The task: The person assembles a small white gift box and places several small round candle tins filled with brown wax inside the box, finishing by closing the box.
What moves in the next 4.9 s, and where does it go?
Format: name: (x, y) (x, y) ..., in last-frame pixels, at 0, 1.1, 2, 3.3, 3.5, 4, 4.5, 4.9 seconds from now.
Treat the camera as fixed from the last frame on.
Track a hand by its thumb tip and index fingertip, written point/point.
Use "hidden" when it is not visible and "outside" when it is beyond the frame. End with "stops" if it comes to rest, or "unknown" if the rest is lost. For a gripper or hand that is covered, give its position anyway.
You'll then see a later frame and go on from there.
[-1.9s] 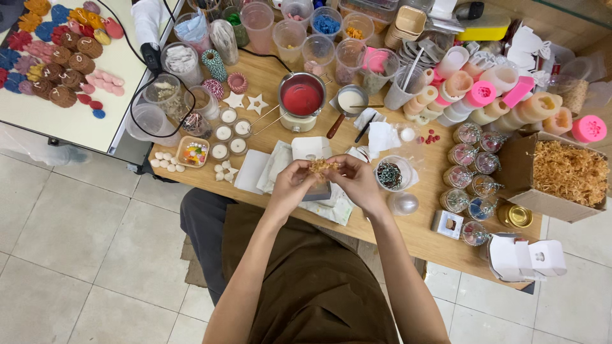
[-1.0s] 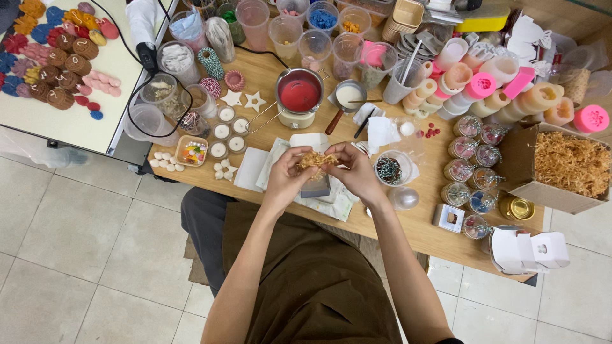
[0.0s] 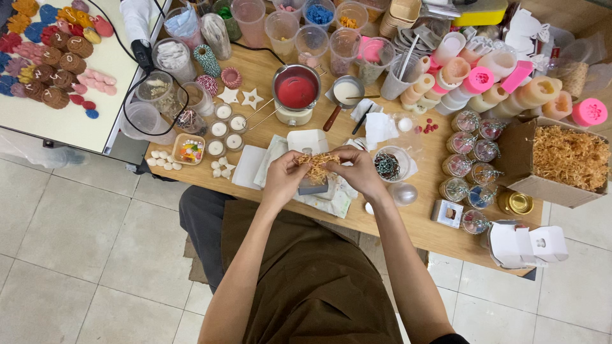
clump of tan shredded paper: (318, 165) (313, 186) (309, 182) (312, 183) (314, 185) (313, 185) (311, 183) (316, 186)
left hand: (311, 165)/(310, 159) (302, 192)/(298, 184) (314, 205)/(306, 195) (311, 207)/(304, 197) (312, 210)/(308, 198) (312, 215)/(308, 198) (306, 211)/(303, 196) (311, 209)/(309, 194)
right hand: (327, 166)/(324, 159) (320, 187)/(321, 175) (321, 188)/(317, 175) (323, 194)/(317, 176) (324, 195)/(318, 177) (323, 191)/(322, 181) (321, 193)/(320, 177) (323, 191)/(323, 175)

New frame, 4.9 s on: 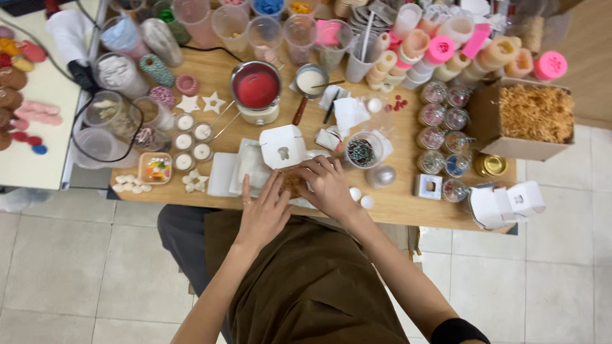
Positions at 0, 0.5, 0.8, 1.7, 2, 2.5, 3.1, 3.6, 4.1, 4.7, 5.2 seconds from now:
small white paper cup: (367, 202) (367, 202) (371, 200) (306, 194) (240, 203) (179, 218) (108, 203) (16, 196) (37, 173) (103, 136) (153, 128)
small round pink wax piece: hidden hidden hidden hidden hidden hidden hidden (31, 103) outside (53, 129) (153, 128)
left hand: (289, 207)/(285, 193) (309, 205)/(302, 192) (320, 210)/(315, 198) (301, 211)/(289, 186) (241, 206)/(241, 189) (178, 215)/(179, 205) (80, 200)/(99, 186) outside/(6, 179) (7, 176)/(30, 159) (79, 134)/(100, 123) (140, 126)/(167, 121)
right hand: (298, 188)/(295, 172) (387, 194)/(395, 192) (371, 201)/(379, 200) (315, 193)/(313, 187) (248, 199)/(244, 181) (183, 209)/(172, 192) (101, 130)/(95, 127) (26, 103)/(28, 93) outside (52, 130)/(52, 123) (127, 136)/(122, 103)

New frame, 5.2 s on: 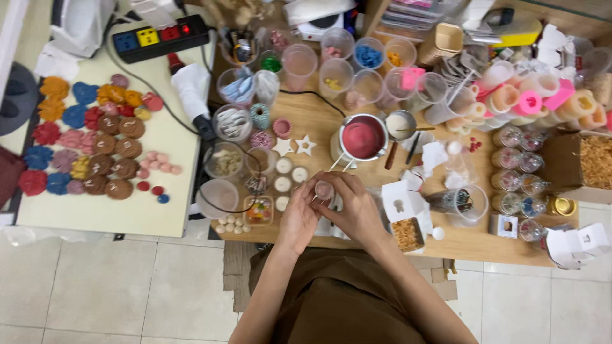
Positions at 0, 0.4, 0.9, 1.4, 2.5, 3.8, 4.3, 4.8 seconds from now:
small white paper cup: (324, 191) (369, 201) (420, 216) (403, 232) (392, 223) (384, 221) stops
small white paper cup: (438, 233) (438, 233) (438, 233) (438, 233) (438, 233) (426, 235) (425, 235) (434, 232)
small round pink wax piece: (324, 191) (380, 200) hidden hidden (395, 223) (384, 221) stops
left hand: (301, 185)/(320, 177) (366, 190)/(379, 188) (374, 209)/(386, 208) (395, 269)/(404, 254) (395, 264)/(402, 242) (396, 238)/(399, 226) (395, 236)/(399, 221) (397, 235)/(406, 219)
right hand: (319, 208)/(322, 176) (393, 208)/(394, 182) (433, 223)/(436, 208) (411, 235)/(410, 223) (414, 235)/(420, 219) (429, 238)/(439, 235) (428, 240)/(435, 234) (445, 237)/(456, 232)

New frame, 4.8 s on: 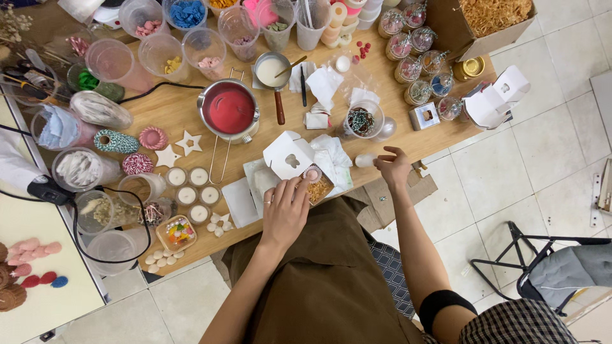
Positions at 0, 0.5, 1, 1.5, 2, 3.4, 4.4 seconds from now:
small white paper cup: (364, 161) (318, 178) (171, 234) (40, 335) outside (40, 310) (260, 210)
small round pink wax piece: hidden hidden hidden hidden outside (26, 321) (256, 211)
left hand: (307, 197)/(306, 178) (285, 187)/(294, 169) (154, 247)/(159, 228) outside/(16, 341) outside (54, 302)/(66, 278) (235, 218)/(235, 205)
right hand: (376, 160)/(386, 148) (321, 176)/(317, 157) (153, 243)/(145, 231) outside outside outside (261, 220)/(254, 201)

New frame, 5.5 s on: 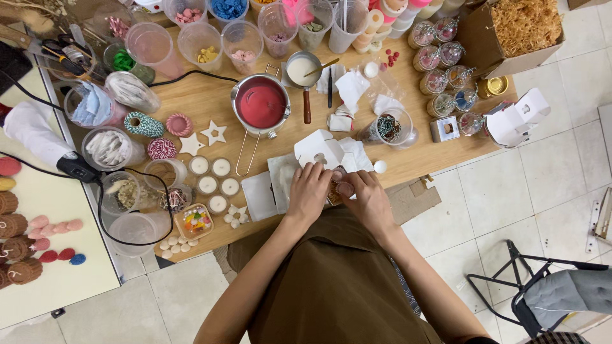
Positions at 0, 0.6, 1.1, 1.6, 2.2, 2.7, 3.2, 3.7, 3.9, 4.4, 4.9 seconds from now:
small white paper cup: (344, 189) (341, 190) (344, 191) (330, 196) stops
small white paper cup: (381, 166) (381, 166) (381, 166) (381, 166) (382, 163) (379, 164) (387, 169) (319, 172) (266, 184) (111, 269) (20, 327)
small round pink wax piece: (344, 189) (341, 190) (344, 191) (330, 196) stops
left hand: (327, 182)/(328, 174) (327, 183)/(328, 175) (330, 185)/(331, 177) (336, 189)/(339, 173) (332, 189)/(335, 173) (331, 190)/(332, 175) (336, 189)/(335, 173) (316, 180)/(322, 164) (266, 186)/(274, 168) (123, 259)/(134, 234) (10, 340)/(28, 313)
right hand: (344, 193)/(346, 179) (343, 194)/(342, 174) (346, 191)/(355, 175) (374, 176)/(388, 155) (379, 169)/(381, 170) (376, 169)/(381, 168) (394, 172)/(392, 175) (332, 188)/(331, 175) (283, 198)/(278, 185) (121, 286)/(105, 275) outside

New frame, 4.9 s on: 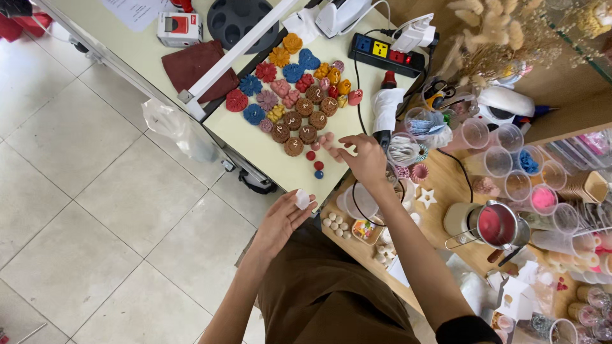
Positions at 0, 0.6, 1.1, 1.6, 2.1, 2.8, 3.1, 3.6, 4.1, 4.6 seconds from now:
small white paper cup: (302, 199) (298, 182) (331, 189) (397, 230) (482, 292) (561, 338) (565, 340) (565, 338) (516, 331) (508, 330)
small round pink wax piece: (328, 146) (326, 145) (341, 186) (394, 230) (453, 284) (531, 329) (537, 332) (538, 331) (494, 326) (488, 325)
left hand: (291, 199)/(302, 192) (286, 179)/(301, 179) (321, 187)/(333, 186) (376, 222)/(385, 225) (438, 272)/(439, 272) (520, 315)/(520, 317) (523, 317)/(525, 321) (506, 308)/(507, 309) (475, 319)/(474, 314) (472, 320)/(471, 314)
right hand: (341, 152)/(343, 142) (327, 144)/(331, 143) (345, 186)/(348, 183) (404, 235)/(409, 233) (484, 306)/(504, 290) outside/(586, 338) outside/(591, 337) (548, 338)/(559, 333) (505, 332)/(510, 327) (493, 325)/(502, 324)

